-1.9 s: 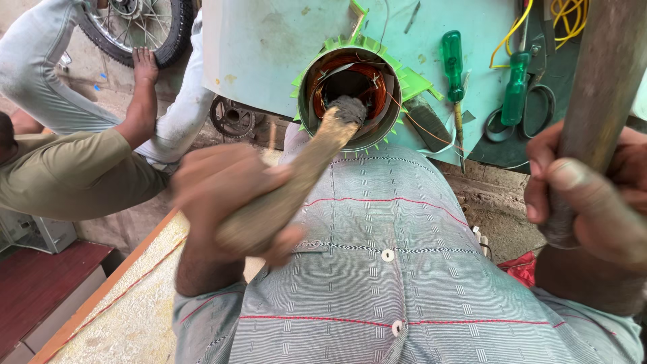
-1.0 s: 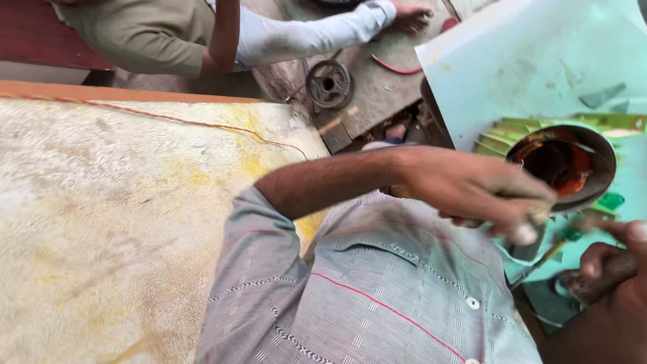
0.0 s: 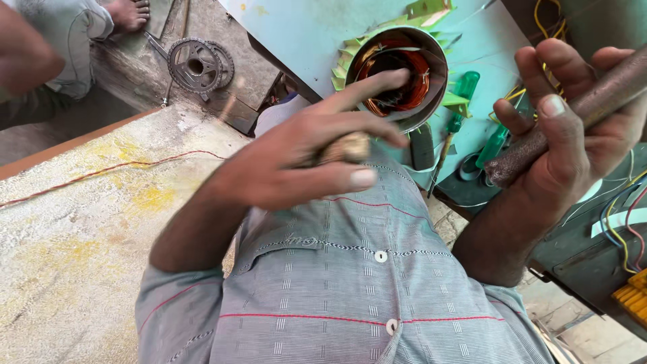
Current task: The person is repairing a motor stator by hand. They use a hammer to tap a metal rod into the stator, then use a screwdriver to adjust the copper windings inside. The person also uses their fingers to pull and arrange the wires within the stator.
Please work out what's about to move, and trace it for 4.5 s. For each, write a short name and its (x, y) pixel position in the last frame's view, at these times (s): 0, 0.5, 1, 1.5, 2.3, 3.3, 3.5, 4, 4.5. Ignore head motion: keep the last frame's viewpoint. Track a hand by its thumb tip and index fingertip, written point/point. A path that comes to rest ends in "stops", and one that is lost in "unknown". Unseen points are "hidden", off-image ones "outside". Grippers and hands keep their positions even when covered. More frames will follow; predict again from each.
wooden stick with dark tip: (344, 150) (220, 139) (169, 156) (392, 127) (399, 129) (391, 135) (381, 133) outside outside
metal pipe: (576, 116) (593, 140) (613, 199) outside (608, 120) (643, 108) (525, 140) (584, 11) outside
left hand: (362, 185)/(391, 153) (220, 93)/(251, 100) (187, 181)/(233, 164) (391, 206)/(383, 182) (383, 210)/(377, 187) (372, 219)/(375, 191) (353, 236)/(367, 199) outside outside
right hand: (545, 102)/(603, 60) (572, 125)/(608, 96) (613, 215)/(584, 203) (474, 209)/(504, 169) (482, 221)/(516, 144) (484, 205)/(494, 190) (446, 226)/(460, 148) (528, 86)/(563, 39) unknown

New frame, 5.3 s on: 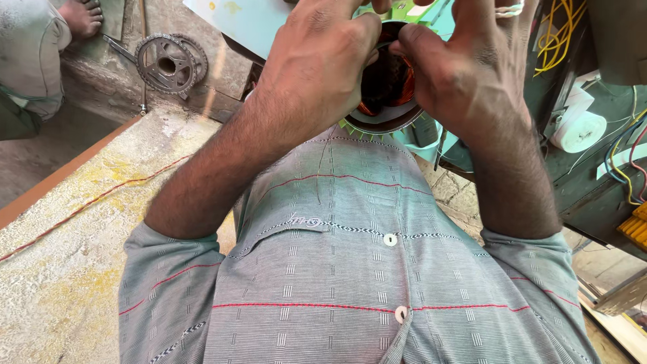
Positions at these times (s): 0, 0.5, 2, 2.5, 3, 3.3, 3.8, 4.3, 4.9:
green motor stator with copper windings: (386, 79) (396, 67) (399, 88) (395, 95) (389, 95) (412, 75) (403, 78) (368, 80) (389, 61)
left hand: (362, 50)/(370, 33) (381, 98)/(375, 74) (377, 76)/(366, 56) (368, 78)/(360, 67) (340, 96)/(345, 88) (366, 78)/(360, 68) (374, 76)/(376, 55) (350, 69)/(349, 39) (326, 51)/(328, 34)
right hand: (411, 65)/(414, 37) (442, 94)/(436, 66) (402, 68)/(415, 48) (407, 68)/(411, 53) (403, 83)/(409, 71) (460, 67)/(472, 40) (436, 88)/(443, 69) (403, 81)/(395, 52) (517, 96)/(510, 82)

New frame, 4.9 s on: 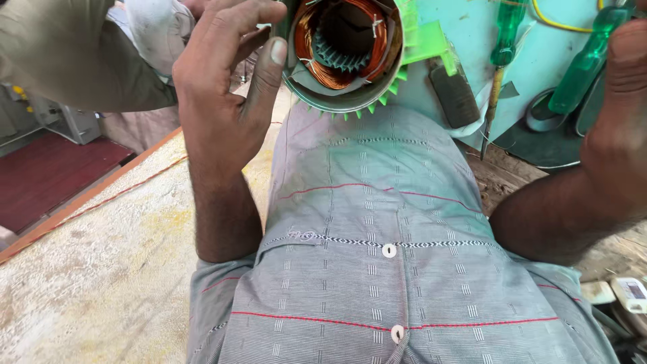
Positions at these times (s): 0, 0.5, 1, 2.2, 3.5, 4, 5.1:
green motor stator with copper windings: (344, 49) (306, 32) (325, 80) (427, 63) (419, 55) (417, 43) (396, 31)
green-handled screwdriver: (499, 63) (499, 63) (499, 63) hidden (479, 141) (461, 156) (433, 147)
left hand: (279, 43)/(273, 23) (262, 49)/(253, 19) (234, 59)/(212, 32) (390, 46)/(386, 24) (401, 19)/(396, 16) (394, 31)/(383, 33) (377, 33)/(351, 39)
right hand: (622, 70)/(616, 45) (533, 60)/(538, 26) (625, 27)/outside (564, 109)/(614, 98) (492, 179)/(541, 157) (471, 175)/(556, 163) (450, 168)/(514, 152)

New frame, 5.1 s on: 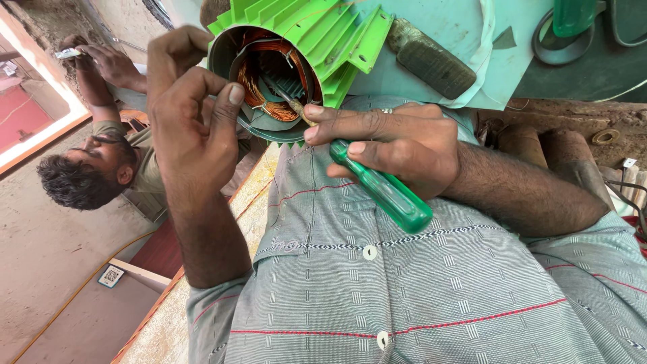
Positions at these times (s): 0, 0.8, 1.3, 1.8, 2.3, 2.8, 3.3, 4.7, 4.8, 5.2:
green motor stator with copper windings: (281, 73) (266, 83) (256, 126) (256, 126) (258, 130) (279, 127) (281, 121) (259, 92) (261, 87) (262, 88)
green-handled screwdriver: (346, 154) (500, 114) outside hidden hidden hidden hidden hidden hidden hidden
left hand: (246, 87)/(231, 100) (213, 105)/(185, 102) (110, 166)/(81, 189) (127, 171)/(100, 170) (190, 155)/(165, 134) (219, 139)/(219, 120) (223, 131)/(223, 118) (207, 149)/(196, 134) (223, 156)/(209, 142) (236, 147)/(209, 117)
right hand: (334, 172)/(347, 145) (507, 109)/(552, 54) (438, 5)/outside outside (190, 149)/(184, 137) (213, 131)/(196, 118) (222, 124)/(208, 112) (268, 106)/(237, 93) (276, 121)/(245, 101) (270, 139)/(245, 126)

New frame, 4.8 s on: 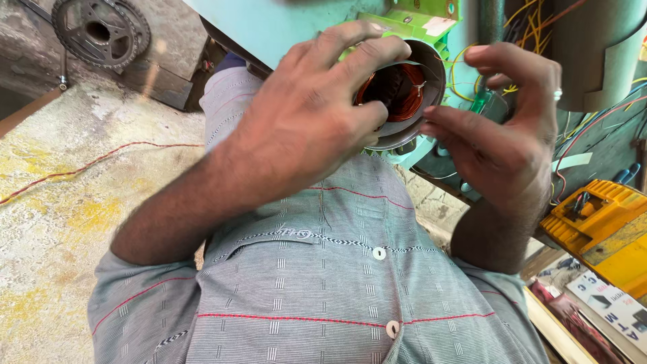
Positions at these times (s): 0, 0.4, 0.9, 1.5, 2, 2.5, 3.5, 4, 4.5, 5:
green motor stator with copper windings: (397, 86) (401, 88) (400, 89) (422, 92) (412, 88) (461, 75) (413, 92) (396, 83) stops
left hand: (376, 132)/(369, 111) (389, 130)/(384, 88) (382, 114)/(382, 87) (375, 152)/(384, 108) (371, 151)/(375, 126) (405, 171)/(406, 137) (361, 160)/(365, 146) (356, 151)/(374, 141) (375, 147)/(373, 141) (370, 155)/(357, 147)
right hand: (420, 127)/(437, 104) (404, 137)/(416, 120) (406, 131)/(415, 123) (484, 162)/(501, 151) (470, 152)/(489, 144) (467, 163)/(490, 152) (414, 143)/(413, 137) (409, 145)/(409, 141) (416, 144)/(421, 128) (406, 152)/(416, 137)

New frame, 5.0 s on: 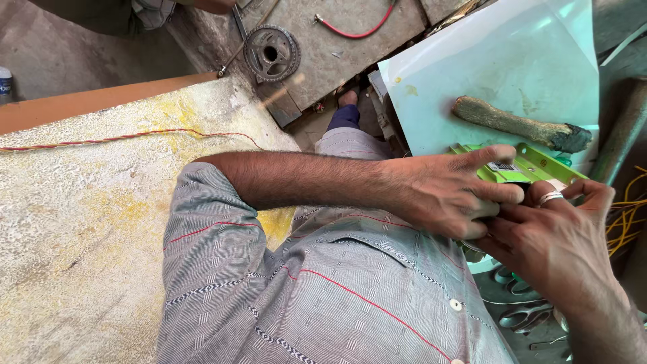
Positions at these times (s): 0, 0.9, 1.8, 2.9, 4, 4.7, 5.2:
green motor stator with copper windings: (511, 187) (500, 192) (535, 183) (508, 190) (494, 192) (498, 189) (498, 186)
left hand: (461, 230)/(453, 218) (457, 228)/(460, 225) (504, 182)/(552, 122) (492, 169)/(522, 131) (489, 170)/(522, 113) (493, 168)/(536, 119) (495, 165)/(526, 110)
right hand: (487, 243)/(499, 235) (512, 240)/(516, 242) (548, 198)/(620, 168) (527, 180)/(544, 137) (504, 180)/(539, 122) (500, 176)/(537, 124) (517, 176)/(548, 118)

